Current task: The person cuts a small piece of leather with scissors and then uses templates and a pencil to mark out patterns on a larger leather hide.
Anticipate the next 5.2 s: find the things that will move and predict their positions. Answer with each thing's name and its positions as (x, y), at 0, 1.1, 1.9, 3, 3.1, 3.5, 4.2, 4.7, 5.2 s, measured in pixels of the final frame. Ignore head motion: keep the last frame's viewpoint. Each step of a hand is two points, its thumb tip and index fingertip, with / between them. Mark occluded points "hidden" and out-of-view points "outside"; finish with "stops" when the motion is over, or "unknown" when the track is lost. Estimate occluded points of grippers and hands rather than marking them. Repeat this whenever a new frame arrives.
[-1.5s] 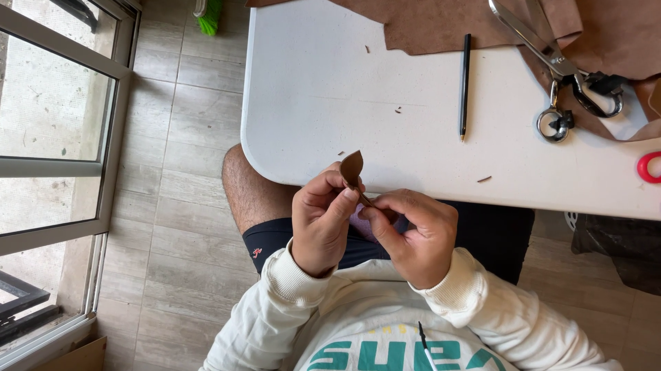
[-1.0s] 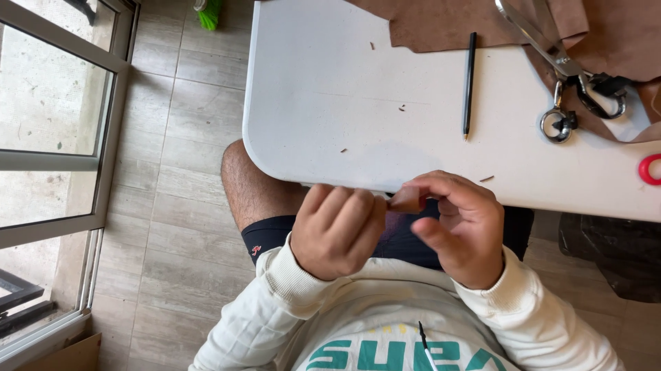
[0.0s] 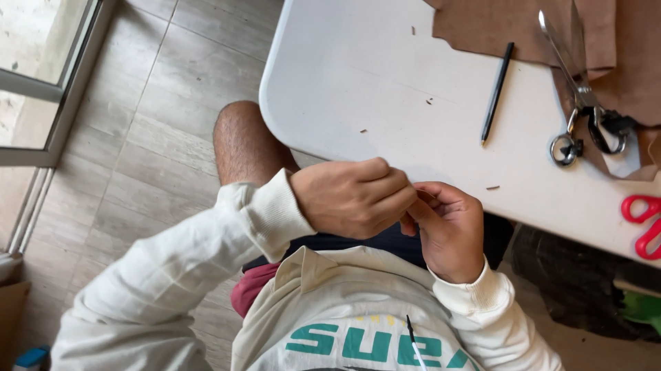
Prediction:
brown leather strap: (416, 196) (420, 168) (410, 163) (392, 162) (392, 162) (403, 166) (443, 191) (445, 186) (431, 190)
left hand: (412, 208)/(395, 195) (397, 184)/(397, 185) (378, 182)/(375, 184) (383, 180)/(371, 173) (384, 182)/(372, 174) (389, 183)/(380, 179) (421, 212)/(415, 182) (404, 190)/(402, 196) (400, 194)/(398, 199)
right hand: (409, 197)/(403, 196) (394, 193)/(410, 186) (403, 199)/(407, 199) (397, 207)/(400, 211) (400, 207)/(402, 210) (395, 214)/(399, 218) (421, 205)/(419, 208) (443, 204)/(428, 192) (429, 201)/(411, 211)

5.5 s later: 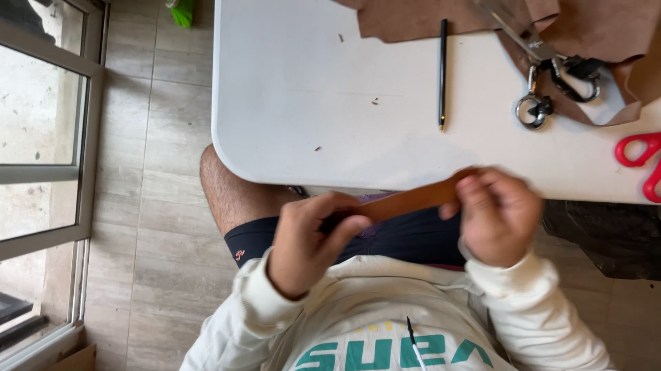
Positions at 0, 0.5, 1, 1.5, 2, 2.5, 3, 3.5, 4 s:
brown leather strap: (411, 200) (452, 162) outside outside (358, 13) stops
black pen: (443, 74) (443, 74) (443, 74) (443, 74) (443, 74) (443, 74) (391, 134) (367, 116) (355, 110)
black-handled metal shears: (543, 57) (543, 57) (543, 57) (543, 57) (521, 60) outside outside outside outside
large brown leather hide: (423, 16) (423, 16) (423, 16) (423, 16) (423, 16) (482, 12) (458, 14) stops
left hand: (369, 222)/(360, 210) (289, 196)/(283, 191) outside outside (393, 113)/(408, 20) (334, 173)/(344, 86) (357, 141)/(376, 124) (343, 106)/(366, 97) (323, 117)/(336, 107)
right hand: (464, 180)/(461, 189) (623, 127)/(603, 147) outside outside (510, 81)/(533, 51) outside outside outside outside

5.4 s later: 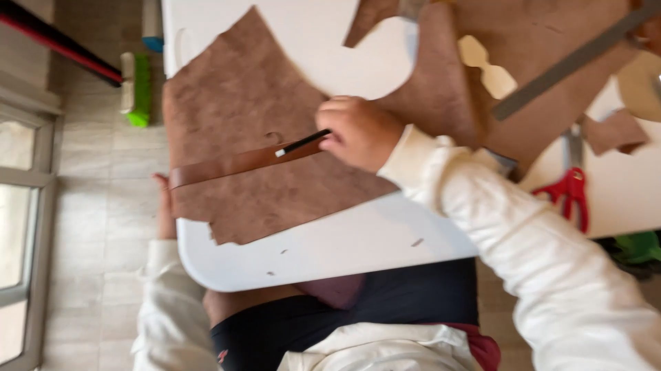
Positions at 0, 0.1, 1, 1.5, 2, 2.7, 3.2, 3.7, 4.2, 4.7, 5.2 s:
brown leather strap: (253, 161) (253, 161) (301, 155) (310, 155) (321, 151) (302, 152) (288, 139) (284, 154) (331, 136) (308, 117) (308, 117)
black pen: (305, 142) (318, 130) (404, 81) (418, 84) (421, 84) (400, 105) (438, 215) (486, 239) (516, 50) (513, 44) (512, 73)
steel ruler: (573, 64) (573, 64) (573, 64) (573, 64) (573, 64) (573, 64) (573, 64) (573, 64) (573, 64) (578, 56) (575, 87)
large brown leather hide: (310, 175) (320, 172) (349, 161) (369, 151) (369, 151) (369, 151) (369, 151) (369, 151) (397, 108) (387, 87) (392, 96)
left hand: (188, 154)/(212, 157) (189, 160)/(200, 157) (129, 182)/(93, 158) (157, 187)/(135, 164) (229, 208)/(198, 156) (199, 195)/(184, 164) (185, 178)/(171, 160) (172, 187)/(190, 163) (283, 150)/(293, 130) (256, 124)/(262, 104) (251, 135)/(261, 113)
right hand: (322, 145)/(327, 136) (327, 147)/(342, 136) (407, 128)/(429, 105) (423, 115)/(450, 104) (422, 120)/(444, 110) (415, 127)/(442, 128) (447, 206)/(480, 211) (492, 219)/(497, 228) (538, 56)/(531, 31) (527, 46)/(541, 32) (528, 79)/(547, 93)

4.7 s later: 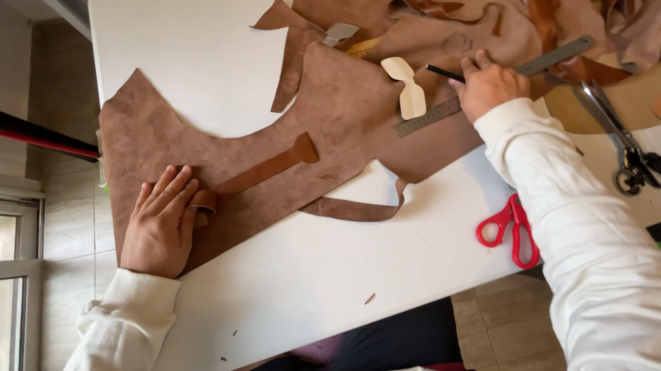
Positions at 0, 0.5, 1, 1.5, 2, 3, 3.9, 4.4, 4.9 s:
brown leather strap: (248, 178) (248, 178) (247, 189) (503, 238) outside outside stops
black pen: (446, 73) (457, 99) (586, 183) (630, 258) outside hidden hidden hidden hidden
red-handled scissors: (513, 218) (513, 218) (513, 218) (513, 218) (513, 218) (532, 228) (513, 306) (502, 185) (519, 182)
steel ruler: (501, 82) (508, 109) (507, 121) (507, 121) (541, 110) outside (625, 78) stops
left hand: (190, 204)/(196, 182) (186, 216)/(194, 192) (179, 256)/(206, 196) (464, 219)/(465, 190) (459, 151)/(472, 121) (587, 303)/(575, 229) outside (278, 269)/(258, 236) (247, 229)/(231, 182)
right hand: (451, 79)/(464, 63) (461, 108)/(485, 117) (547, 181)/(511, 185) (576, 267)/(549, 265) outside outside/(660, 212) (529, 315)/(463, 300) (479, 187)/(511, 181) (508, 188)/(529, 179)

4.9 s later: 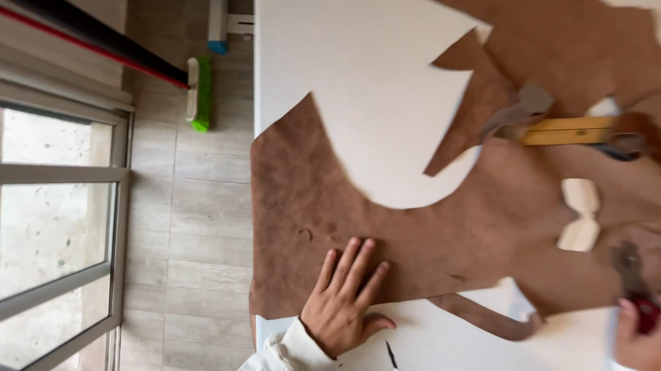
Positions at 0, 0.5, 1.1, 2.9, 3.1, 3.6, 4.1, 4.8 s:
smaller brown leather offcut: (568, 52) (568, 52) (529, 18) hidden hidden hidden outside outside
left hand: (401, 325)/(386, 262) (403, 304)/(399, 255) (405, 312)/(401, 260) (535, 356)/(536, 306) outside/(655, 357) outside outside outside
right hand: (625, 300)/(654, 302) (595, 317)/(606, 301) (608, 40)/(616, 37) unknown

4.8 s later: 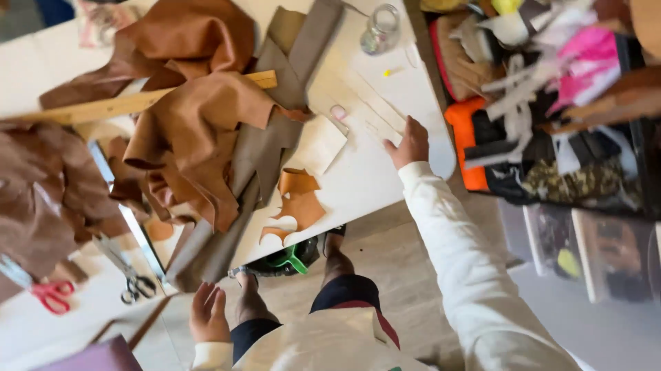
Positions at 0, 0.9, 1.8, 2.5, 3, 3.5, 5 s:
wide paper template: (362, 108) (367, 122) outside outside outside outside outside
narrow paper template strip: (376, 99) hidden outside (36, 202) (28, 185) stops
left hand: (219, 291)/(208, 282) outside/(221, 367) outside outside outside outside outside
right hand: (385, 142)/(411, 118) (406, 140)/(427, 135) outside (36, 207)/(48, 190) outside outside outside

